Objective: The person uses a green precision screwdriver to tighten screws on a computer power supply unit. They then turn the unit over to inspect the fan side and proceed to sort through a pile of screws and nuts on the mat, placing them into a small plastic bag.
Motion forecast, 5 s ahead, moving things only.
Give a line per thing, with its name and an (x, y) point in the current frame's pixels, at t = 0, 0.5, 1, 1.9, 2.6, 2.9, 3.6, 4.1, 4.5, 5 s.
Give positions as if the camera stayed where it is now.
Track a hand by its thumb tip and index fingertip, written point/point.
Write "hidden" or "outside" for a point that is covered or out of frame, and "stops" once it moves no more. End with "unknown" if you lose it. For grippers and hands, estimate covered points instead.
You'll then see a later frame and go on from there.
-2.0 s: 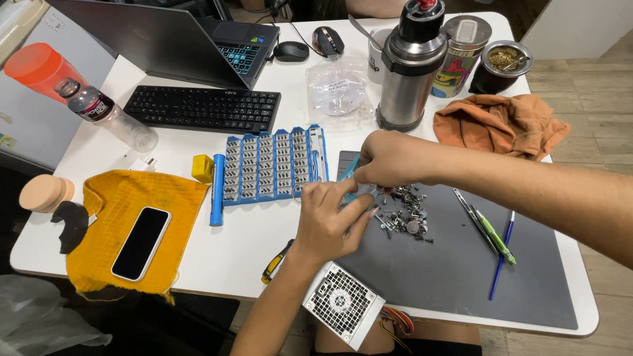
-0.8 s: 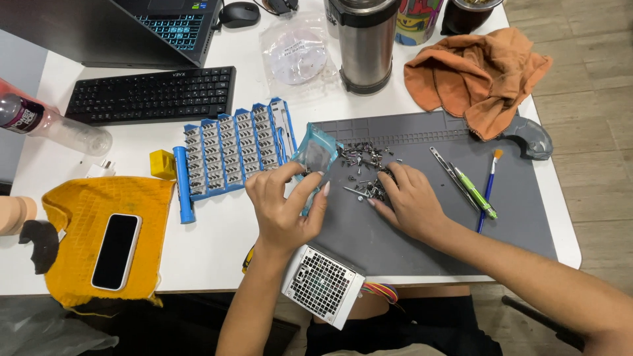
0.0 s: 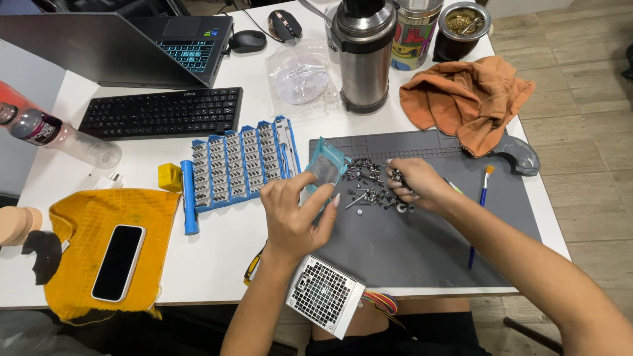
small blue plastic bag: (324, 170) (319, 174) (318, 175) (308, 176) (314, 174) (320, 182) (311, 176) (305, 172) (305, 170) (294, 171)
pile of screws and nuts: (398, 180) (381, 191) (386, 172) (324, 176) (372, 199) (372, 199) (372, 199) (372, 199) (342, 179) (360, 185)
left hand: (336, 197)/(333, 189) (334, 203)/(332, 193) (330, 201)/(332, 196) (337, 204)/(335, 192) (340, 201)/(339, 187) (342, 201)/(339, 190) (329, 190)/(319, 199) (318, 187)/(309, 201) (320, 183)/(310, 187) (314, 181)/(299, 187)
right hand: (389, 161)/(389, 174) (366, 176)/(369, 192) (369, 178)/(382, 189) (316, 176)/(330, 170) (313, 169)/(326, 163) (312, 172)/(324, 164) (289, 176)/(303, 173) (315, 143)/(312, 150) (334, 190)/(331, 160) (353, 214)/(350, 181)

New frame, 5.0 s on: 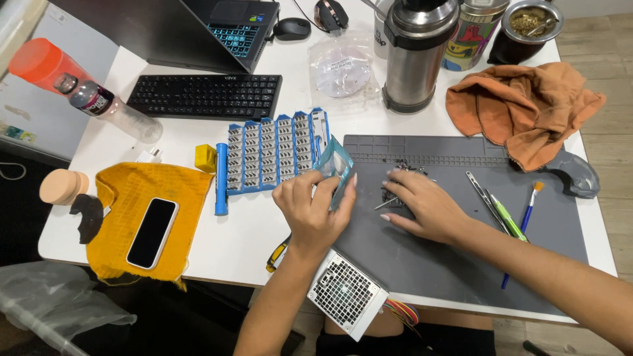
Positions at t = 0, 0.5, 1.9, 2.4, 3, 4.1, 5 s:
small blue plastic bag: (334, 166) (337, 165) (342, 166) (359, 174) (345, 180) (354, 179) (350, 169)
pile of screws and nuts: (398, 187) (394, 196) (416, 183) (424, 169) (376, 149) (381, 204) (380, 185)
left hand: (353, 178)/(338, 183) (350, 181)/(342, 182) (351, 189)/(344, 191) (372, 210)/(367, 200) (372, 207)/(371, 197) (365, 202)/(363, 193) (353, 196)/(352, 190)
right hand: (385, 216)/(385, 181) (377, 219)/(389, 184) (414, 158)/(406, 166) (416, 140)/(422, 164) (375, 104)/(371, 150) (394, 135)/(340, 144) (363, 192)/(376, 158)

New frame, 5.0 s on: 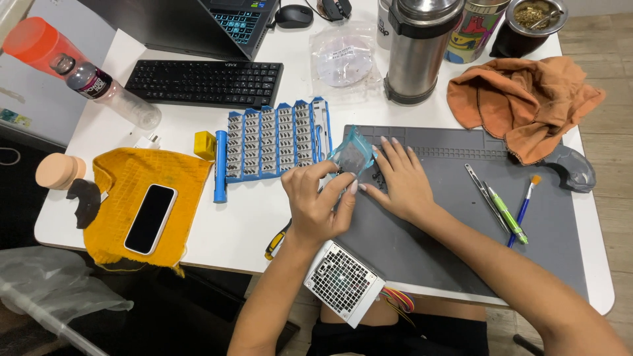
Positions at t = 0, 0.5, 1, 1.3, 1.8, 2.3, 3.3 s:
pile of screws and nuts: (380, 178) (402, 187) (399, 189) (401, 187) (404, 185) (404, 182) (414, 201)
right hand: (362, 184)/(376, 150) (392, 190)/(401, 162) (385, 201)/(388, 175) (387, 193)/(384, 182) (397, 189)/(411, 176) (410, 171)/(421, 182) (494, 115)/(509, 158)

